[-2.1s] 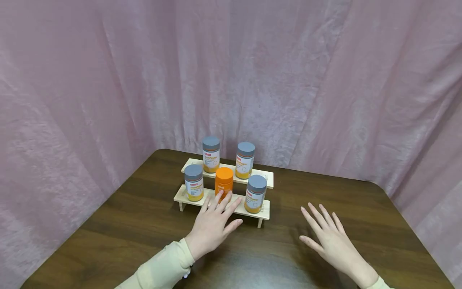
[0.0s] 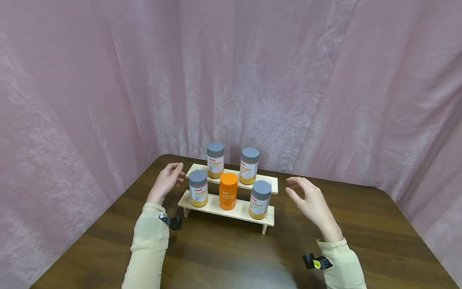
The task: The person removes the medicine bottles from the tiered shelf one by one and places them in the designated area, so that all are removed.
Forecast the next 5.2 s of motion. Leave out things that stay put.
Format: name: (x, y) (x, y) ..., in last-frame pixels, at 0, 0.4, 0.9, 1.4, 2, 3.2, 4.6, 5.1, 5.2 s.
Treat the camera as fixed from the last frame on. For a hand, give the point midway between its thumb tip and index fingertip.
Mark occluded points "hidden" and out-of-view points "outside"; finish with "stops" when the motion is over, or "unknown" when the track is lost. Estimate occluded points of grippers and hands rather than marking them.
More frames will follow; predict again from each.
white and yellow medicine bottle with grey cap: (249, 166) (249, 166) (249, 166) (249, 166) (249, 166) (251, 165) (266, 163) (274, 165) (276, 165)
left hand: (180, 164) (182, 177) (186, 188) (187, 193) stops
right hand: (284, 185) (276, 181) (274, 176) (265, 162) (253, 158) (251, 158) (268, 156) (276, 157) (278, 158)

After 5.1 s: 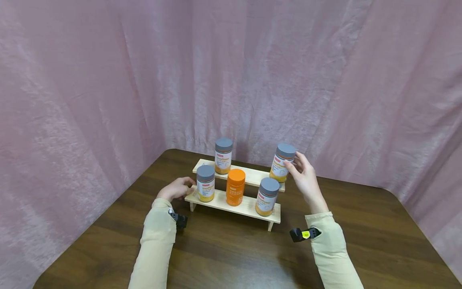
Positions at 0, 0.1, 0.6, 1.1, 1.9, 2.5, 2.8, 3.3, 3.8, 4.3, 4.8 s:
white and yellow medicine bottle with grey cap: (283, 163) (285, 163) (294, 168) (305, 171) (308, 183) (307, 189) (307, 190) (305, 194) (304, 198) stops
right hand: (284, 155) (287, 156) (297, 162) (308, 165) (310, 177) (310, 182) (312, 184) (309, 189) (306, 193) (306, 194) (310, 191)

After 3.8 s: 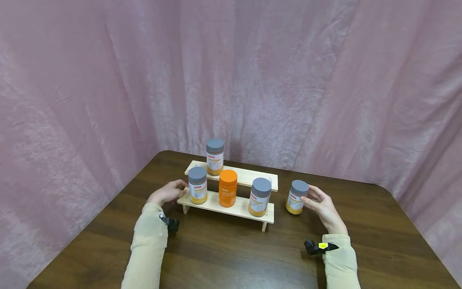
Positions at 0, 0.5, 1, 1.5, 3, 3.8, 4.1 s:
right hand: (299, 192) (300, 193) (304, 190) (309, 183) (294, 171) (264, 161) (258, 159)

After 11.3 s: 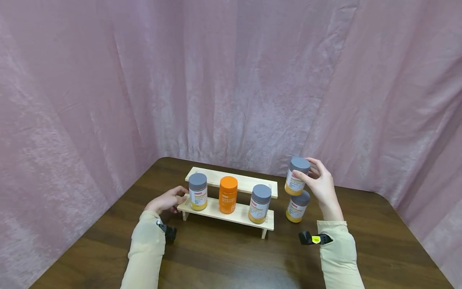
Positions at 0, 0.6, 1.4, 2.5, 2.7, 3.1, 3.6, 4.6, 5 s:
white and yellow medicine bottle with grey cap: (297, 177) (308, 180) (317, 182) (330, 199) (331, 201) (330, 206) (327, 210) stops
right hand: (297, 163) (309, 168) (317, 170) (329, 188) (328, 190) (327, 196) (326, 200) (327, 197) (335, 192)

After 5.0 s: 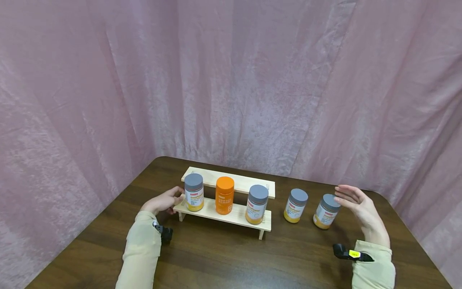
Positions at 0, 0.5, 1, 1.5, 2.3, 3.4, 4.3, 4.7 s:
right hand: (334, 192) (335, 186) (327, 183) (315, 183) (280, 188) (255, 194) (249, 194) (255, 190)

